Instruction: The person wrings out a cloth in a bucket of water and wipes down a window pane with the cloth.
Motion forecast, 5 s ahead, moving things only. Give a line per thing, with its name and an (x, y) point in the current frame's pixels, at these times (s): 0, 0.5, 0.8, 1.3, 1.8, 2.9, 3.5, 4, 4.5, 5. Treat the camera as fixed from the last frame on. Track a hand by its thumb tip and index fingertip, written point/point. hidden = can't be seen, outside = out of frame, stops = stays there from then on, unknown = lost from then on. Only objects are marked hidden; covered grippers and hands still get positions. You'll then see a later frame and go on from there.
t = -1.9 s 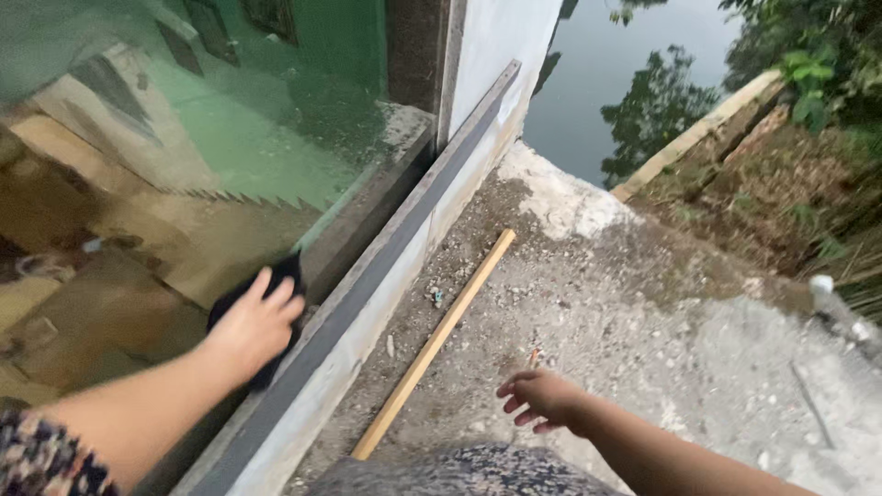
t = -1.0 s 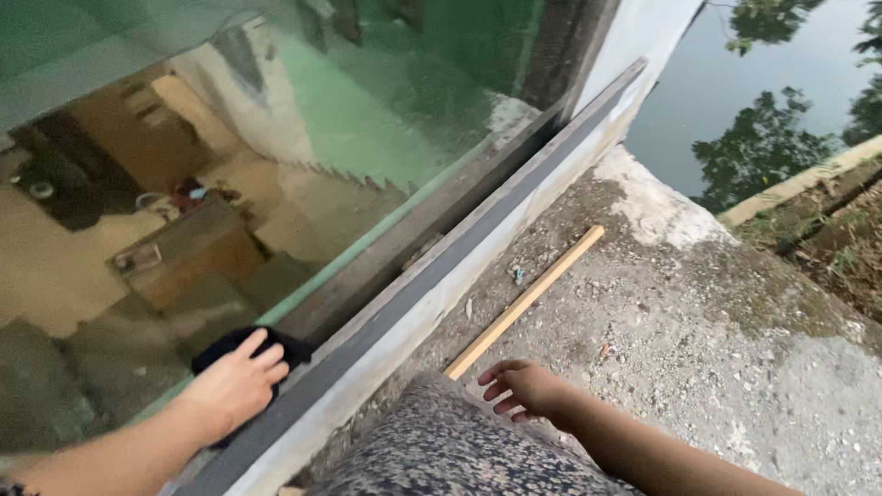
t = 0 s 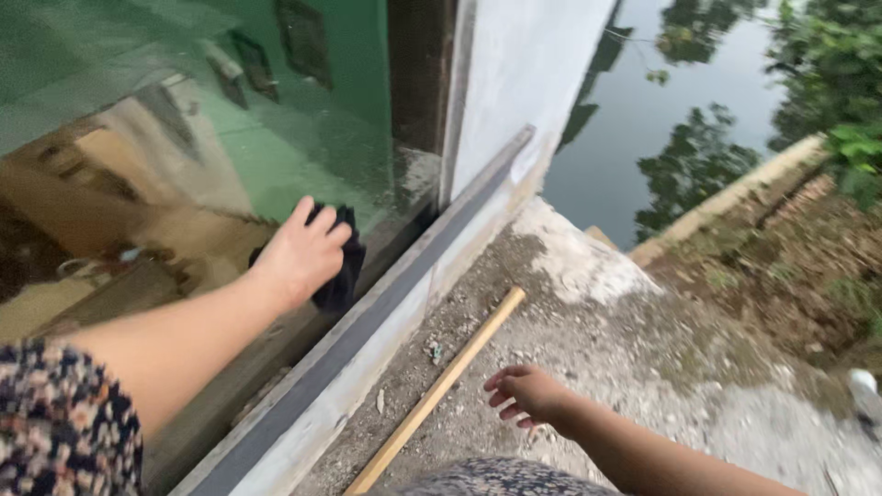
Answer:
black cloth: (324, 256) (384, 185) (357, 209) (381, 180) (326, 257) (369, 258) (441, 174) (434, 157) (441, 157) (437, 171)
left hand: (314, 268)/(315, 260) (384, 190)/(384, 176) (361, 215)/(363, 203) (378, 192)/(378, 184) (321, 273)/(322, 270) (370, 273)/(368, 267) (441, 181)/(437, 181) (432, 168)/(434, 164) (434, 163)/(437, 161) (430, 173)/(430, 176)
right hand: (504, 387)/(490, 390) (501, 342)/(490, 350) (516, 339)/(507, 347) (529, 342)/(517, 349) (527, 352)/(514, 357) (488, 298)/(479, 309) (563, 253)/(553, 265) (581, 251)/(570, 259) stops

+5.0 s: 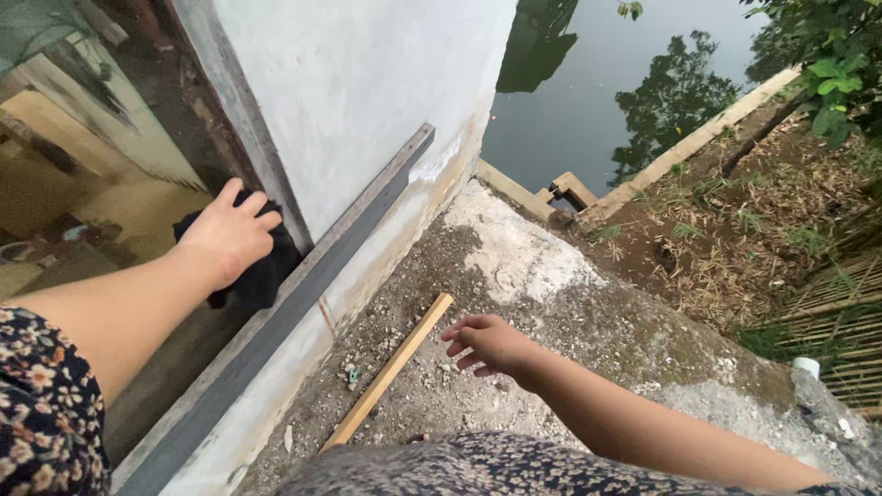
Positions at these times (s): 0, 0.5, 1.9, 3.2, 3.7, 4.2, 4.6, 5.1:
black cloth: (248, 251) (227, 267) (170, 169) outside hidden outside hidden outside
left hand: (232, 259)/(240, 257) (213, 281)/(223, 274) (135, 198)/(174, 155) unknown
right hand: (461, 338)/(446, 343) (461, 339)/(451, 344) (429, 305)/(421, 317) outside unknown

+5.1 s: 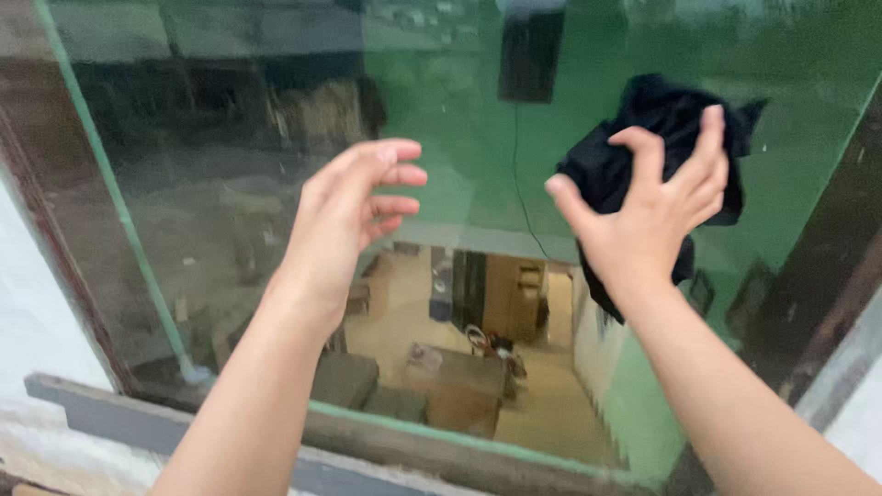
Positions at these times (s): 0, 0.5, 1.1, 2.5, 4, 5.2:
black cloth: (655, 172) (598, 169) (570, 168) (567, 116) (426, 100) (391, 162)
left hand: (385, 154)/(415, 151) (410, 120)/(440, 129) (382, 112)/(411, 122) (361, 129)/(403, 142) (195, 289)/(233, 265) (208, 306)/(262, 303)
right hand: (575, 178)/(624, 143) (534, 202)/(559, 158) (524, 242)/(523, 192) (526, 179)/(523, 125) (395, 140)/(385, 120) (384, 222)/(348, 209)

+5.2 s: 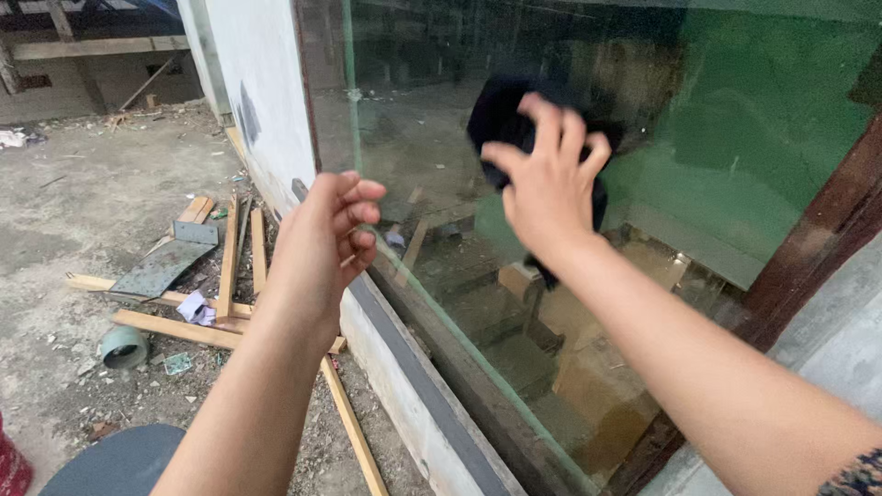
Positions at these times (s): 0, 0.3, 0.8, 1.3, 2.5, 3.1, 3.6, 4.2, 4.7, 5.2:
black cloth: (540, 152) (512, 256) (512, 154) (506, 166) (482, 160) (492, 228) (549, 159) (561, 286) (545, 325) (583, 406)
left hand: (349, 181)/(379, 197) (347, 178)/(375, 192) (337, 133)/(368, 148) (349, 128)/(373, 140) (321, 161)/(338, 167) (329, 178)/(347, 184) (376, 219)/(398, 224) (418, 236)/(440, 240) (530, 282)/(564, 304) (585, 363)/(582, 376)
right hand: (512, 198)/(488, 176) (499, 304)/(474, 261) (487, 198)/(472, 155) (488, 214)/(476, 177) (457, 199)/(456, 173) (480, 257)/(473, 234) (517, 197)/(514, 174) (562, 325)/(535, 297) (561, 316)/(560, 276) (616, 397)/(615, 355)

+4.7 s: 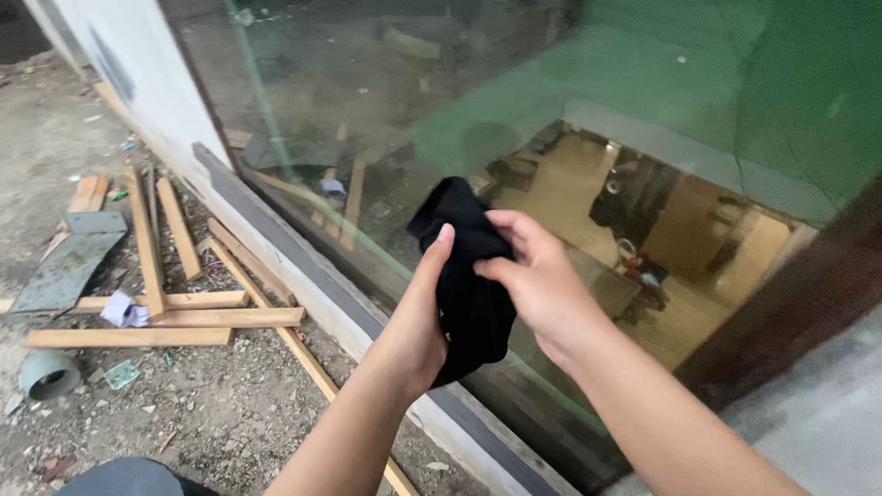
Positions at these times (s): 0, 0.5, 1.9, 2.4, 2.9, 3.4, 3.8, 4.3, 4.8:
black cloth: (466, 280) (512, 360) (638, 443) (631, 451) (571, 420) (554, 410) (498, 325) (489, 351) (533, 406)
left hand: (439, 237)/(487, 250) (511, 316)/(513, 322) (645, 463)/(678, 430) (661, 459)/(640, 407) (446, 400)/(467, 393) (380, 405)/(402, 390) (375, 394)/(396, 379) (347, 341)/(368, 330) (368, 244)/(381, 242)
right hand: (482, 268)/(477, 221) (542, 350)/(542, 301) outside (669, 436)/(607, 448) (592, 407)/(578, 407) (571, 394)/(554, 385) (524, 336)/(509, 327) (513, 330)/(504, 324) (573, 418)/(570, 415)

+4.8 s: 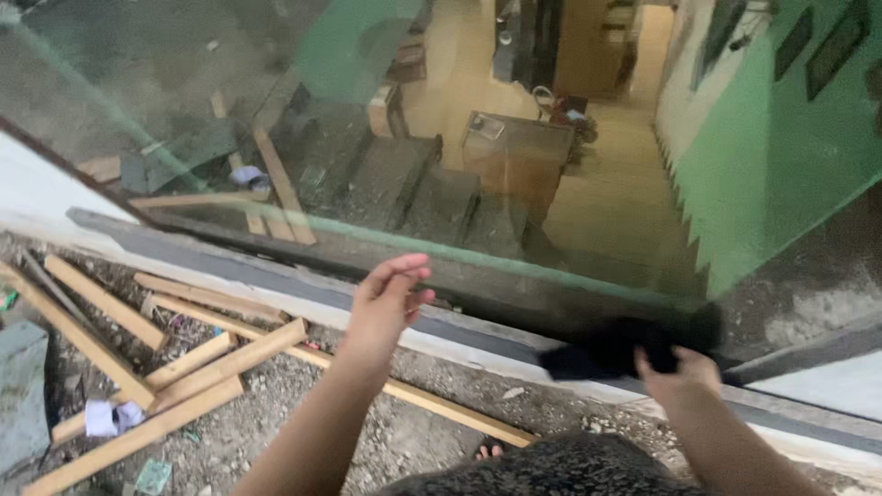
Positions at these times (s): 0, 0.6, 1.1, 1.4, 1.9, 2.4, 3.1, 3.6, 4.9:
black cloth: (623, 350) (619, 367) (435, 269) (570, 341) (471, 348) (487, 323) (500, 306) (443, 258) (533, 326)
left hand: (410, 273)/(423, 263) (421, 274)/(441, 272) (423, 281)/(438, 274) (385, 279)/(399, 271) (413, 247)/(444, 246) (489, 304)/(478, 281) (488, 288)/(474, 278) (329, 272)/(342, 263) (469, 315)/(485, 305)
right hand: (675, 350)/(665, 345) (681, 375)/(668, 376) (469, 269)/(456, 270) (565, 319)/(570, 319) (469, 354)/(460, 333) (490, 302)/(478, 280) (507, 298)/(496, 297) (455, 249)/(441, 241) (540, 319)/(538, 325)

